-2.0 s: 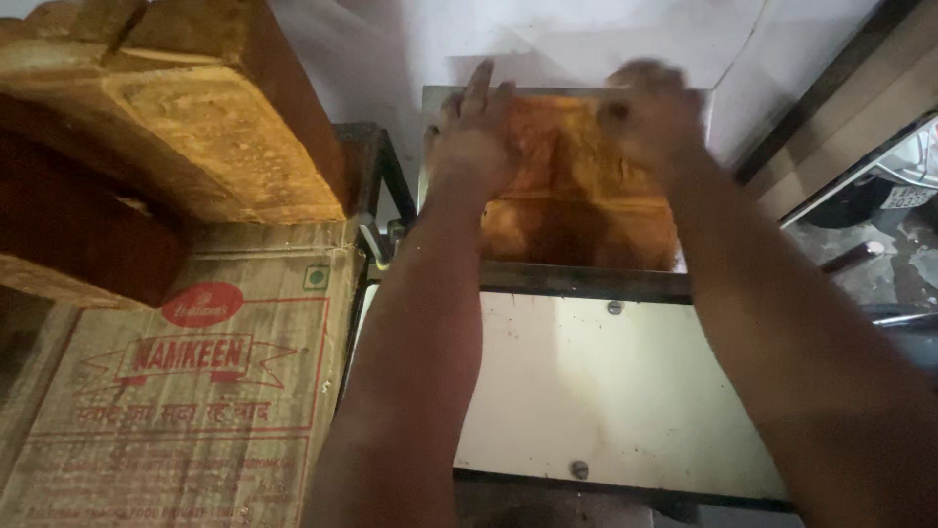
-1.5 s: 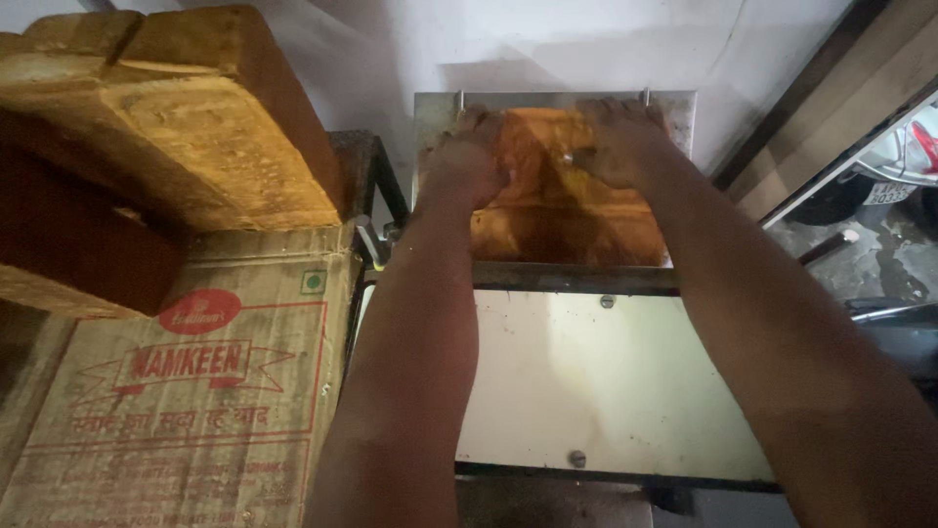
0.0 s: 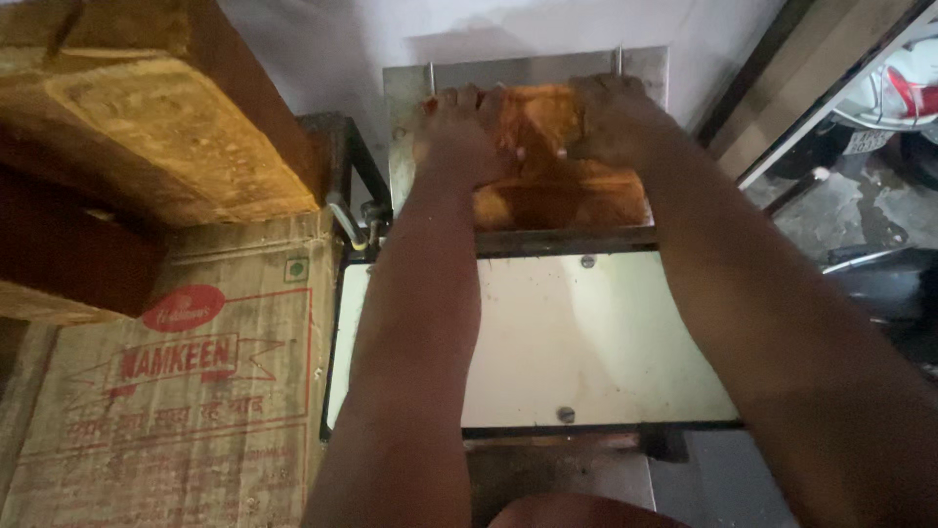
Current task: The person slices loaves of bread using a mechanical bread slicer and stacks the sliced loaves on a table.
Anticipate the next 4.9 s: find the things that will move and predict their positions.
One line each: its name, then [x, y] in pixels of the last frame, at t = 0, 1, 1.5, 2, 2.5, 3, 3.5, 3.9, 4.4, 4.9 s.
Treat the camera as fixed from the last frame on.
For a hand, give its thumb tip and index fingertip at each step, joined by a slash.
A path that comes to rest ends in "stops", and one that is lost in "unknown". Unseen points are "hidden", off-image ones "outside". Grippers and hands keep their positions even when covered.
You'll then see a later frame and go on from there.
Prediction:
dark-crusted bread loaf: hidden [555, 444] [555, 444] [555, 444] [555, 444] [555, 444] [542, 435] stops
golden-brown bread loaf: [539, 129] [536, 137] [536, 187] outside stops
left hand: [519, 159]/[494, 84] [516, 155]/[490, 88] [503, 189]/[479, 174] [530, 479]/[501, 468] [499, 463]/[461, 443] outside/[564, 490] [471, 460]/[435, 450] [480, 444]/[454, 423] [494, 444]/[479, 417] [496, 458]/[478, 422]
right hand: [562, 167]/[573, 80] [562, 172]/[571, 86] [543, 171]/[559, 117] [562, 295]/[568, 268] [652, 455]/[654, 440] [658, 431]/[630, 418] [624, 430]/[614, 418] [602, 436]/[602, 418] [591, 447]/[597, 417] [589, 448]/[599, 418]

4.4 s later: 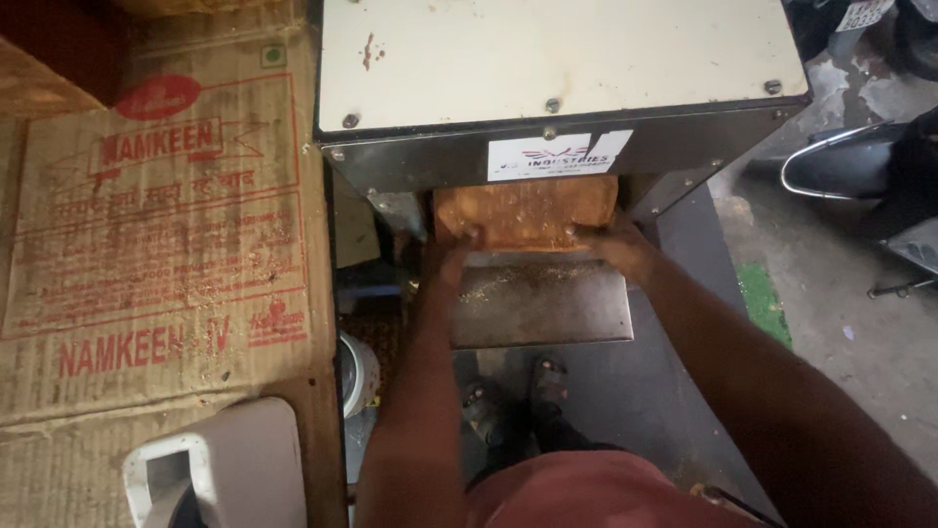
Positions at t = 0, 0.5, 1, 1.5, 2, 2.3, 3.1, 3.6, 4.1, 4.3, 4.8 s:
dark-crusted bread loaf: [525, 216] [523, 216] [526, 218] [527, 223] [525, 222] [526, 224] [525, 230] [530, 280] [243, 85] outside outside
left hand: [476, 228]/[461, 216] [478, 235]/[460, 215] [476, 234]/[456, 227] [471, 221]/[440, 222] [477, 227]/[458, 212] [477, 230]/[466, 220] [476, 247]/[460, 235] [434, 277]/[430, 261] [130, 237]/[183, 176] [67, 239]/[117, 167] [128, 235]/[161, 236]
right hand: [569, 228]/[575, 212] [566, 230]/[577, 214] [566, 228]/[586, 207] [566, 233]/[572, 216] [563, 237]/[573, 221] [563, 237]/[569, 216] [563, 244]/[568, 221] [615, 294]/[613, 251] [365, 287]/outside [7, 225]/outside outside

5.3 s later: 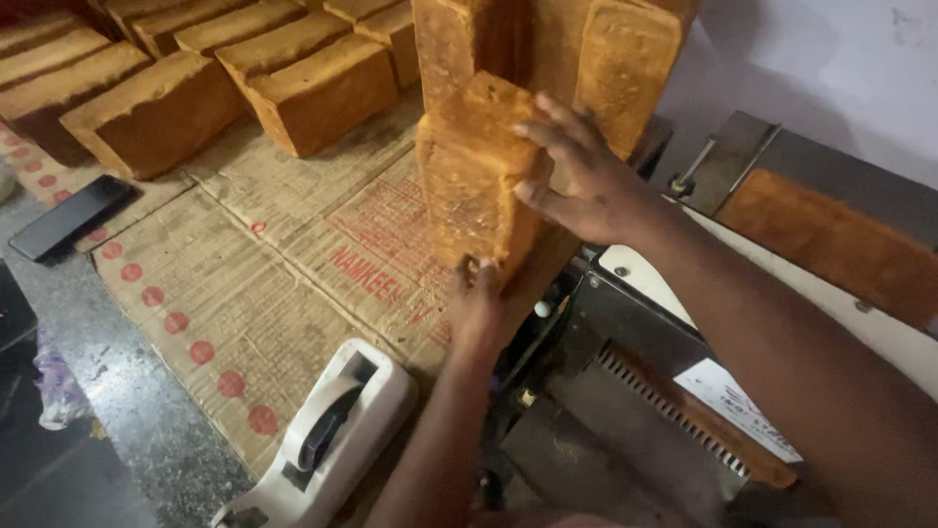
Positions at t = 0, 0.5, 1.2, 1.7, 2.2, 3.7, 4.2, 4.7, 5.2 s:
dark-crusted bread loaf: [481, 176] [540, 87] [538, 77] [553, 86] stops
reddish-brown bread loaf: [322, 95] [322, 95] [322, 95] [322, 95] [332, 80] outside outside outside [925, 208]
left hand: [487, 259]/[476, 249] [539, 169]/[531, 165] [511, 141]/[496, 142] [351, 100]/[305, 58] [322, 87]/[314, 80] [481, 74]/[606, 7] outside [927, 121]/[882, 113] [853, 168]/[821, 153]
right hand: [518, 194]/[520, 121] [547, 180]/[578, 140] [561, 198]/[559, 164] [572, 208]/[574, 206] [564, 198]/[570, 195] outside/[785, 1] outside outside outside

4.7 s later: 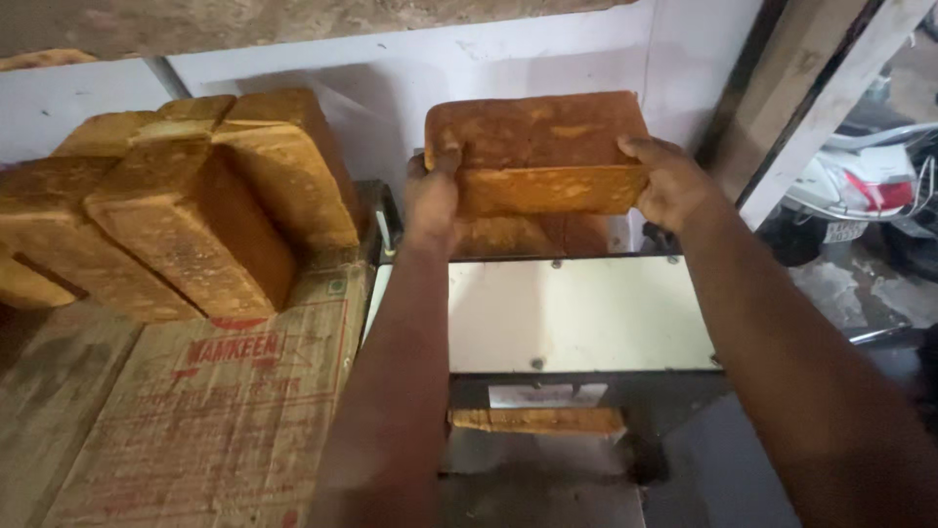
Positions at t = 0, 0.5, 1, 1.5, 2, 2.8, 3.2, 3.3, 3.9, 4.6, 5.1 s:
golden bread loaf: [536, 421] [536, 421] [536, 421] [536, 421] [536, 421] [536, 421] [536, 421] [536, 421] [539, 431] [543, 445] [541, 446]
reddish-brown bread loaf: [536, 153] [522, 175] [516, 177] [518, 175] [517, 183] [506, 315] stops
left hand: [452, 150]/[436, 150] [469, 178]/[449, 176] [462, 197]/[452, 208] [469, 161]/[442, 169] [476, 166]/[433, 166] [469, 299]/[451, 302] [497, 423]/[450, 387] [507, 465]/[461, 422] [478, 453]/[457, 450] [488, 444]/[467, 416] [498, 445]/[480, 422]
right hand: [621, 135]/[606, 134] [574, 179]/[590, 170] [566, 191]/[584, 193] [580, 157]/[589, 171] [571, 171]/[605, 157] [569, 267]/[590, 235] [602, 337]/[631, 295] [615, 377]/[645, 333] [602, 469]/[605, 454] [579, 462]/[582, 436] [570, 474]/[579, 446]

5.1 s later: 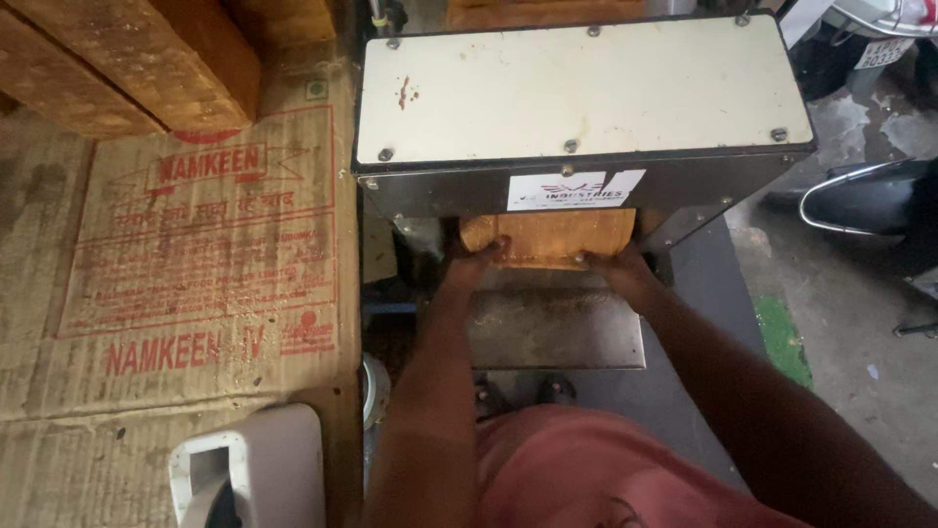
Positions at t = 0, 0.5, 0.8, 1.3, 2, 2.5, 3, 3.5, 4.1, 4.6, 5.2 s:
golden bread loaf: [547, 238] [547, 240] [547, 242] [549, 241] [548, 245] [548, 248] [548, 249] [550, 265] [549, 312] [224, 218] [99, 271]
left hand: [503, 240]/[482, 223] [508, 258]/[486, 227] [510, 260]/[487, 231] [508, 253]/[486, 243] [505, 255]/[491, 255] [503, 257]/[482, 257] [493, 247]/[473, 256] [498, 259]/[478, 252] [461, 319]/[449, 295] [207, 334]/[229, 280] [198, 351]/[198, 342]
right hand: [579, 255]/[586, 233] [582, 256]/[583, 242] [582, 256]/[586, 247] [584, 256]/[585, 248] [582, 269]/[587, 257] [583, 271]/[584, 255] [583, 275]/[589, 253] [595, 282]/[594, 260] [637, 377]/[646, 295] [335, 346]/[226, 173] [132, 327]/[21, 219]

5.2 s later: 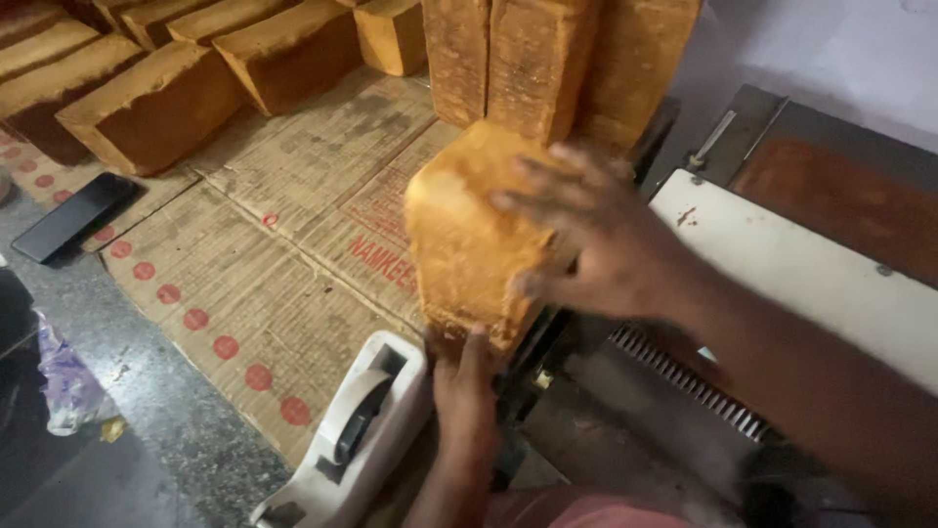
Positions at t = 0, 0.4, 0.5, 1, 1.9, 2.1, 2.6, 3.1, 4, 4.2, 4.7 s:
golden bread loaf: [481, 235] [525, 179] [557, 148] [614, 96] [621, 87] [605, 100] [615, 81] stops
left hand: [476, 318]/[458, 306] [516, 255]/[509, 246] [547, 227]/[547, 223] [596, 170]/[577, 169] [589, 158]/[566, 155] [541, 141]/[518, 133] [312, 276]/[284, 258] [245, 316]/[233, 291] [293, 133]/[261, 87] [288, 66]/[272, 20] [299, 85]/[283, 48]
right hand: [515, 291]/[507, 195] [552, 224]/[544, 136] [580, 185]/[577, 102] [621, 121]/[663, 32] [613, 124]/[626, 130] [610, 109]/[703, 78] [625, 151]/[679, 103] [636, 195]/[667, 189] [326, 265]/[364, 230] [319, 273]/[348, 227] [325, 263]/[354, 209]

